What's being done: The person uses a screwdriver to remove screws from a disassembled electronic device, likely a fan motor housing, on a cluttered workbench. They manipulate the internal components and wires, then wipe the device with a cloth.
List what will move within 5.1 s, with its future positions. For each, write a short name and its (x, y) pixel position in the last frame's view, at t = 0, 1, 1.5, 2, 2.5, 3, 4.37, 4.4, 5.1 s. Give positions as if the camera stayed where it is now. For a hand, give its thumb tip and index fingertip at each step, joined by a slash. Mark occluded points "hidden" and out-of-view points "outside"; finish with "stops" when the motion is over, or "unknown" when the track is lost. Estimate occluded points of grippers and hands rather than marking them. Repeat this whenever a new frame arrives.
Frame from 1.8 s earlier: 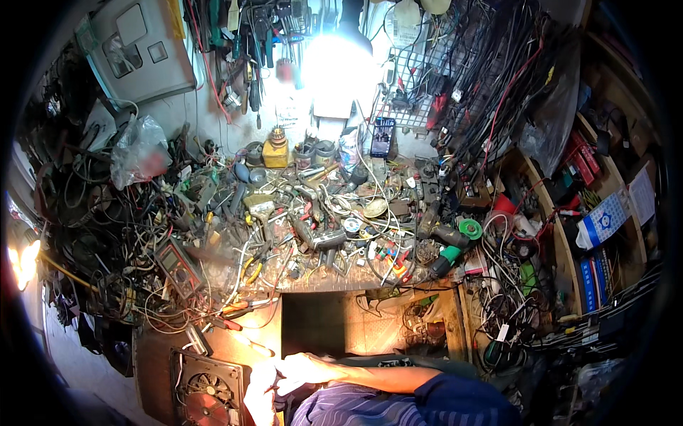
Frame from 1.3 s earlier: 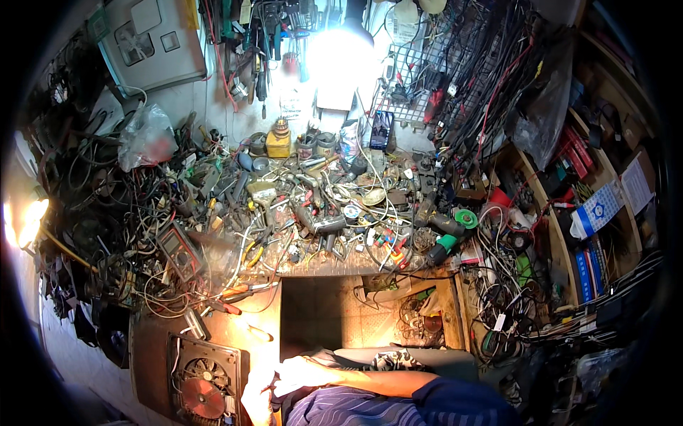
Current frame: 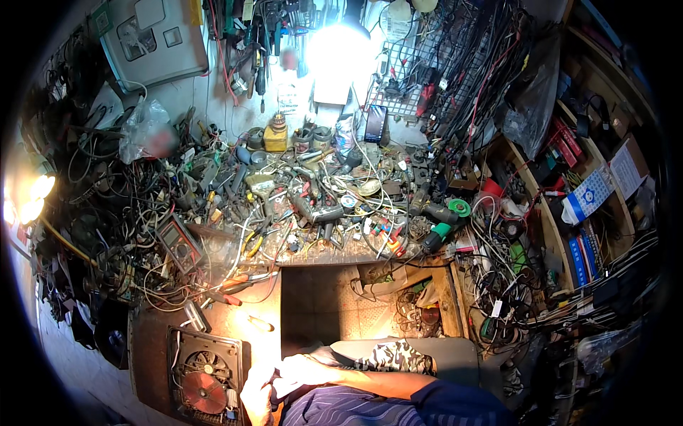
gray cloth rag: (284, 384) (281, 392) (247, 400) (232, 411) (239, 391) (243, 398) (242, 387) (240, 390) (253, 379)
open black induction cooker base with copper coil and fan: (207, 378) (207, 378) (207, 378) (212, 375) (223, 365) (218, 370) (216, 368) (215, 369) (219, 374)
left hand: (269, 376)/(267, 368) (275, 395)/(273, 381) outside outside/(199, 422) (183, 403)/(183, 400) (175, 403)/(180, 402) (182, 407)/(189, 408) stops
right hand: (283, 378)/(284, 374) (288, 391)/(289, 387) (239, 395)/(237, 392) (178, 410)/(176, 405) (202, 422)/(199, 418) outside (226, 418)/(218, 415) (223, 424)/(211, 420) (264, 395)/(268, 393)

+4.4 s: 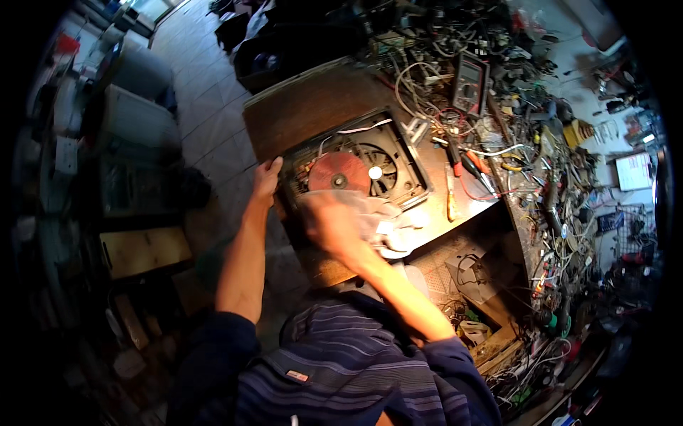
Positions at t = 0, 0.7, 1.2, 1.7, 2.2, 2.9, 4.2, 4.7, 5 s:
gray cloth rag: (382, 224) (386, 225) (435, 228) (424, 212) (365, 171) (391, 183) (383, 218) (403, 243) (410, 212)
open black induction cooker base with copper coil and fan: (352, 174) (351, 180) (350, 181) (353, 183) (356, 182) (353, 181) (328, 192) (354, 191) (351, 186)
left hand: (277, 160)/(278, 167) (277, 159)/(274, 165) (274, 160)/(274, 168) (281, 167)/(276, 168) (282, 177)/(289, 174) (282, 177)/(278, 175) (265, 159)/(265, 159) (353, 209)/(350, 192) (365, 177)/(356, 151)
right hand: (312, 220)/(310, 206) (375, 245)/(377, 247) (438, 173)/(439, 172) (412, 172)/(413, 173) (276, 172)/(276, 168) (393, 121)/(393, 120) (410, 209)/(410, 211) (437, 226)/(434, 234) (428, 148)/(429, 143)

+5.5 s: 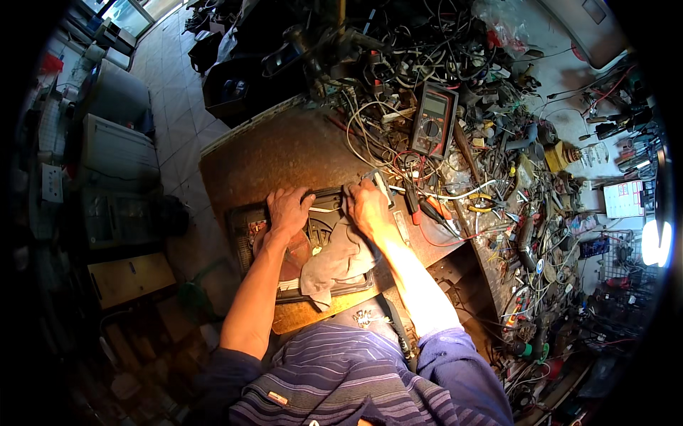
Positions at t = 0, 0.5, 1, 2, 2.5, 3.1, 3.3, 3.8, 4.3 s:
gray cloth rag: (337, 262) (335, 264) (334, 271) (347, 286) (359, 290) (363, 286) (365, 287) (365, 270) (354, 253)
left hand: (311, 197)/(305, 190) (311, 196)/(305, 188) (335, 195)/(335, 184) (321, 179)/(321, 172) (351, 223)/(346, 213) (344, 203)/(332, 187) (356, 209)/(350, 197) (303, 210)/(290, 193) (257, 205)/(250, 206)
right hand: (351, 196)/(349, 188) (357, 201)/(355, 195) (374, 253)/(378, 252) (378, 296)/(375, 291) (384, 295)/(383, 295) (395, 280)/(395, 286) (395, 278)/(395, 283) (406, 234)/(404, 234) (347, 188)/(345, 182)

